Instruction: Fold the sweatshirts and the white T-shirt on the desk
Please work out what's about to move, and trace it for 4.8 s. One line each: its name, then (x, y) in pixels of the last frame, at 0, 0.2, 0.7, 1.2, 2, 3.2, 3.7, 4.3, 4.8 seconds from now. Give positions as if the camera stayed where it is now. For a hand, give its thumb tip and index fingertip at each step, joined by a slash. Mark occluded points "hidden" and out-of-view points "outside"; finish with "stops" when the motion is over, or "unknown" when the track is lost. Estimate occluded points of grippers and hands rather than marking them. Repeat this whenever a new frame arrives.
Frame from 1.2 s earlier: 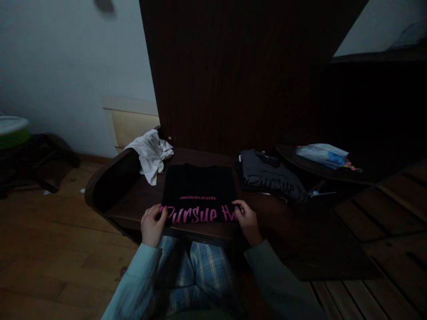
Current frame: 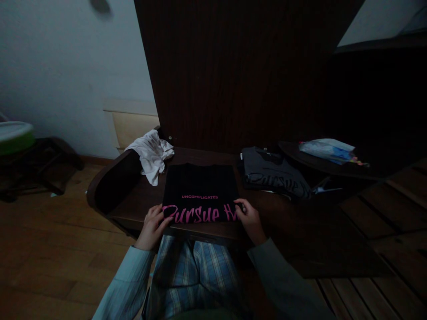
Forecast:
left hand: (171, 217)/(173, 210) (172, 215)/(173, 209) (172, 217)/(176, 211) (172, 216)/(176, 212) (169, 206)/(170, 219) (170, 211)/(163, 222) (167, 218)/(169, 203) (159, 210)/(160, 211) (163, 213)/(165, 216)
right hand: (236, 206)/(233, 204) (236, 207)/(233, 203) (236, 206)/(233, 203) (236, 206)/(234, 203) (239, 202)/(239, 198) (240, 203)/(241, 202) stops

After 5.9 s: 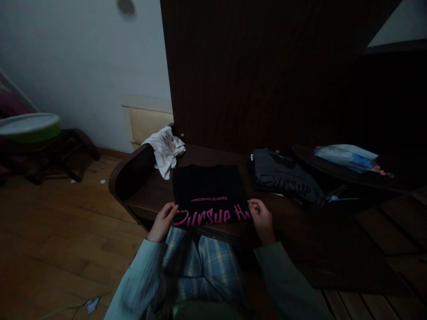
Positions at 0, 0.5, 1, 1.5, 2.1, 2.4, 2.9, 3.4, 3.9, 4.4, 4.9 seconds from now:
left hand: (179, 206)/(177, 211) (180, 208)/(175, 213) (173, 207)/(170, 215) (171, 209)/(171, 212) (174, 221)/(177, 220) (171, 217)/(171, 222) (177, 221)/(176, 214) (174, 218)/(167, 217) (169, 225)/(162, 224) (175, 216)/(173, 225) (175, 215)/(173, 215)

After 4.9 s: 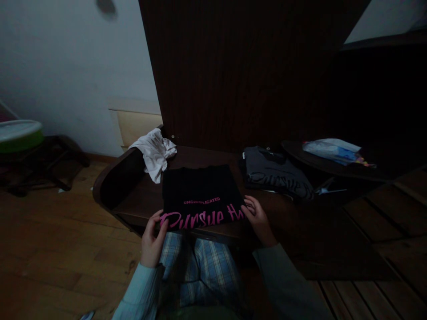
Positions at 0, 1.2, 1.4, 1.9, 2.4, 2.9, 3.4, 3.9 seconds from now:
black sweatshirt with pink lettering: (201, 197) (202, 200) (202, 200) (201, 201) (202, 198) (200, 198) (203, 205) (254, 156)
left hand: (166, 221)/(164, 221) (167, 210)/(163, 216) (166, 211)/(162, 207) (177, 183)/(175, 176) (174, 178)/(173, 170) (173, 196)/(171, 194) (184, 207)/(180, 198) (232, 167)/(224, 157)
right hand: (242, 206)/(245, 198) (242, 214)/(238, 209) (245, 214)/(242, 208) (229, 183)/(228, 176) (228, 178)/(229, 172) (238, 194)/(235, 195) (226, 195)/(226, 186) (284, 147)/(282, 139)

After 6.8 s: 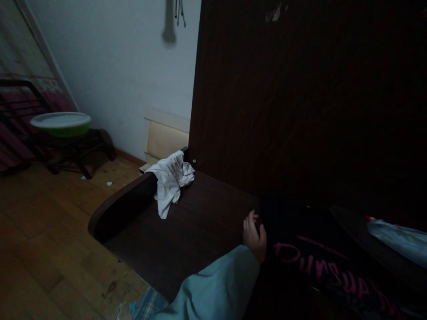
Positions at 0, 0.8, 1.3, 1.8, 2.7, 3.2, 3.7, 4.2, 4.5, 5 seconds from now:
white T-shirt: (171, 180) (179, 180) (182, 228) (235, 270) (226, 266) (224, 266) (223, 263) (223, 265) (223, 265) (223, 269)
left hand: (262, 225)/(255, 210) (191, 201)/(191, 194) (250, 318)/(258, 301) (196, 257)/(198, 247) (190, 250)/(193, 240) (191, 251)/(193, 240) (191, 250)/(193, 239) (191, 251)/(194, 242) (191, 251)/(194, 241) (188, 253)/(193, 245)

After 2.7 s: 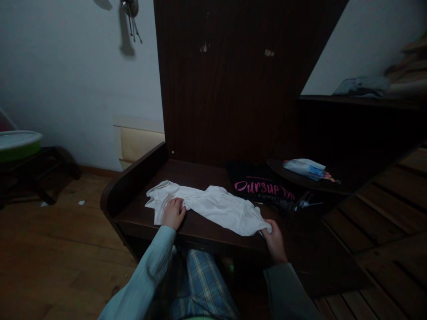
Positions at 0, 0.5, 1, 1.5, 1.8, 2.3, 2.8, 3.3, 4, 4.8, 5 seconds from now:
white T-shirt: (208, 205) (207, 205) (206, 204) (207, 205) (206, 206) (206, 206) (192, 204) (191, 206) (198, 210) (206, 188) (204, 200)
left hand: (183, 207)/(184, 202) (184, 206)/(184, 202) (184, 206)/(184, 201) (184, 206)/(185, 202) (184, 207)/(185, 202) (182, 206)/(184, 202) (200, 212)/(198, 200) (191, 208)/(192, 207) (182, 205)/(184, 197) (170, 164)/(164, 165) (174, 179)/(165, 181)
right hand: (259, 225)/(262, 223) (259, 225)/(261, 223) (258, 224)/(261, 223) (259, 225)/(261, 223) (258, 225)/(261, 223) (260, 221)/(263, 221) (215, 223)/(210, 216) (231, 203)/(230, 201) (235, 191)/(238, 190) (250, 166)/(254, 163) (241, 182)/(247, 180)

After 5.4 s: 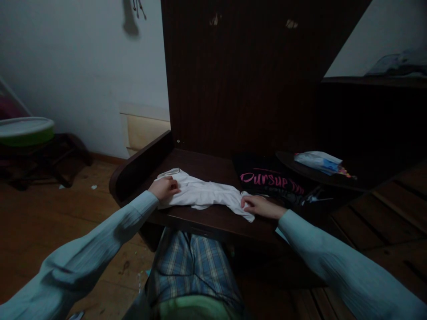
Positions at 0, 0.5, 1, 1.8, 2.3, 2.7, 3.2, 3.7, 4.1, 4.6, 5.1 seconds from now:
black sweatshirt with pink lettering: (266, 174) (266, 174) (266, 174) (266, 174) (266, 174) (266, 174) (266, 174) (284, 171) (271, 172) stops
left hand: (180, 190)/(176, 191) (176, 201)/(174, 202) (174, 192)/(175, 193) (182, 202)/(176, 202) (176, 210)/(177, 208) (174, 212)/(172, 210) (177, 210)/(173, 209) stops
right hand: (246, 209)/(243, 210) (247, 215)/(244, 217) (247, 212)/(243, 215) (251, 206)/(246, 199) (249, 206)/(245, 202) (250, 204)/(249, 201) (244, 189)/(240, 178) (260, 157)/(262, 149) (231, 176)/(238, 173) (239, 172)/(238, 165) (243, 169)/(239, 165)

